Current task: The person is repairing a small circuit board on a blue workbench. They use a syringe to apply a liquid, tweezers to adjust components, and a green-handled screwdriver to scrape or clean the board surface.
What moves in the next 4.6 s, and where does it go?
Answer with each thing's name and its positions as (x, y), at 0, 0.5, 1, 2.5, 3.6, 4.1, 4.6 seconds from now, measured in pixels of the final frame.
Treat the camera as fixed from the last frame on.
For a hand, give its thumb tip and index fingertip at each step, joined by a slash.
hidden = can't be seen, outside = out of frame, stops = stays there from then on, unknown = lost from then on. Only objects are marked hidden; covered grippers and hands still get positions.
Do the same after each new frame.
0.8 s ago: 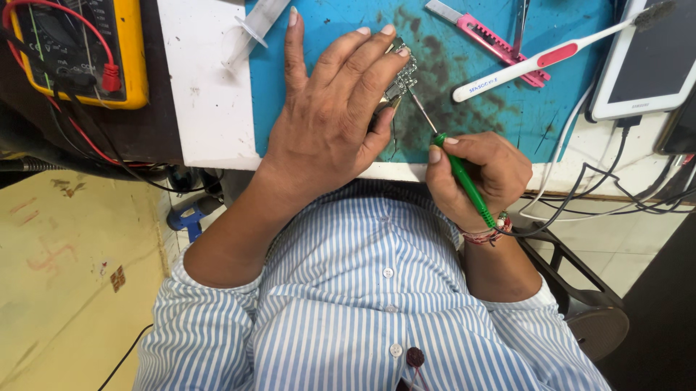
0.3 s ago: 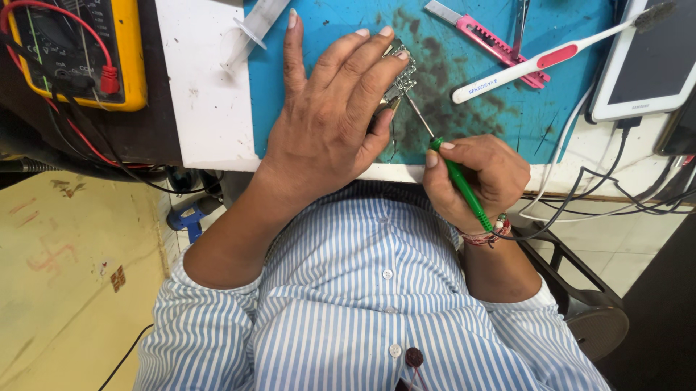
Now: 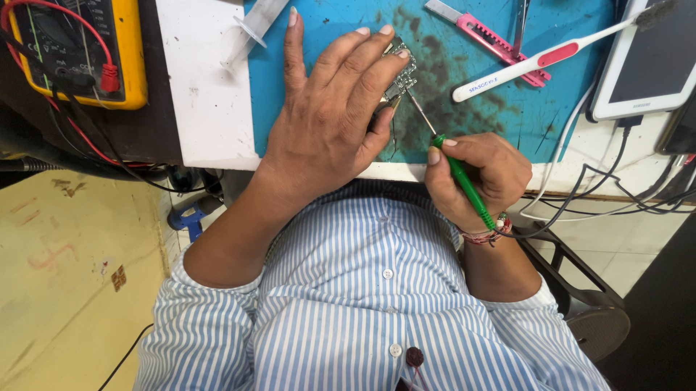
green-handled screwdriver-like tool with cord: (455, 165) (451, 167) (455, 164) (520, 19) (466, 158) stops
right hand: (436, 148)/(449, 146) (437, 147)/(450, 145) (437, 145)/(452, 144) outside (449, 141)/(461, 137) stops

